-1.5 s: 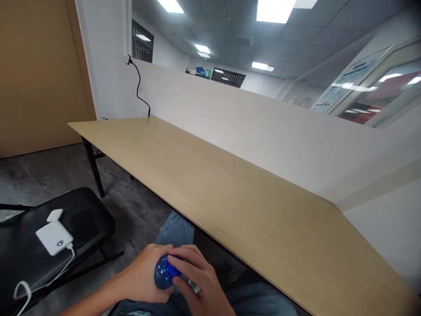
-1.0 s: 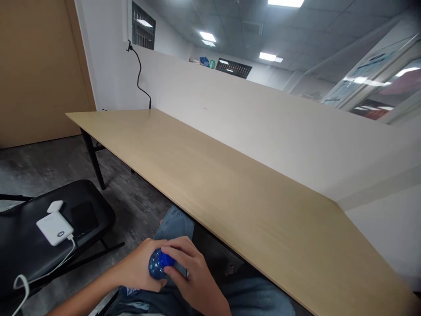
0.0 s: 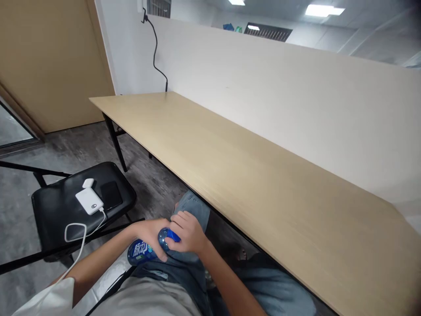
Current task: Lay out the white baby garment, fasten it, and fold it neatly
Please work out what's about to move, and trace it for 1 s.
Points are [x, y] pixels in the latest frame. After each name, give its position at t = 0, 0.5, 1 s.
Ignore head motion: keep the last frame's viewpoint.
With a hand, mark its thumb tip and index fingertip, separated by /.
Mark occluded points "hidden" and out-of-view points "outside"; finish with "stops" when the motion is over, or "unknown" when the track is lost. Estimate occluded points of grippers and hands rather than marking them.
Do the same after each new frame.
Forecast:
blue bottle cap: [174, 235] [174, 222] [172, 224]
left hand: [166, 263]/[168, 245] [170, 245]/[172, 233] [168, 246]/[168, 236]
right hand: [166, 237]/[173, 232] [171, 216]/[175, 225] [167, 220]/[173, 224]

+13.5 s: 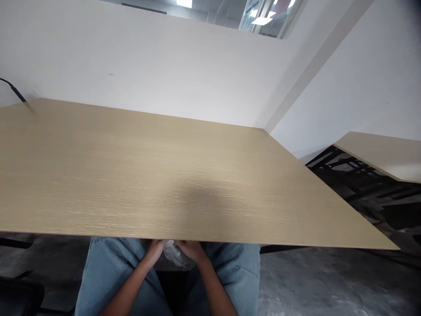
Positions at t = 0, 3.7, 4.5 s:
white patterned baby garment: [175, 254] [172, 262] [174, 260]
left hand: [172, 234]/[173, 235] [174, 242]/[177, 243] [175, 243]/[174, 245]

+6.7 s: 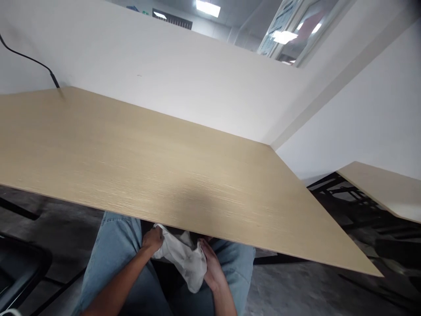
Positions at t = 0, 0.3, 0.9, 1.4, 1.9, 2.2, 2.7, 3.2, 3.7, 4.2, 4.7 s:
white patterned baby garment: [182, 256] [184, 263] [197, 296] outside [213, 278] [216, 280] [181, 273] [198, 205] [190, 175] stops
left hand: [162, 236]/[159, 234] [160, 233]/[158, 240] [143, 253]/[149, 243] [123, 255]/[127, 252] [134, 228]/[140, 218] [128, 222]/[119, 231] unknown
right hand: [201, 243]/[198, 240] [205, 288]/[206, 276] [265, 299]/[252, 298] outside [308, 254]/[295, 247] [313, 256]/[301, 251] [340, 283]/[314, 282] [245, 180]/[245, 186] [231, 161]/[232, 168] [235, 164]/[235, 170] [231, 166]/[230, 170]

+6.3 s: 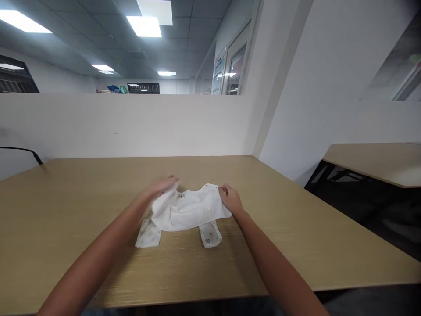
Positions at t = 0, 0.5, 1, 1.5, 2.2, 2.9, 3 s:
left hand: [178, 178]/[177, 183] [168, 214]/[170, 202] [168, 215]/[171, 200] [154, 213]/[149, 215] [140, 203]/[141, 203] [150, 201]/[145, 205] [149, 200]/[145, 204]
right hand: [219, 188]/[221, 193] [220, 186]/[223, 191] [188, 194]/[186, 195] [206, 213]/[210, 214] [223, 208]/[223, 205] [229, 197]/[229, 194] [229, 208]/[229, 201]

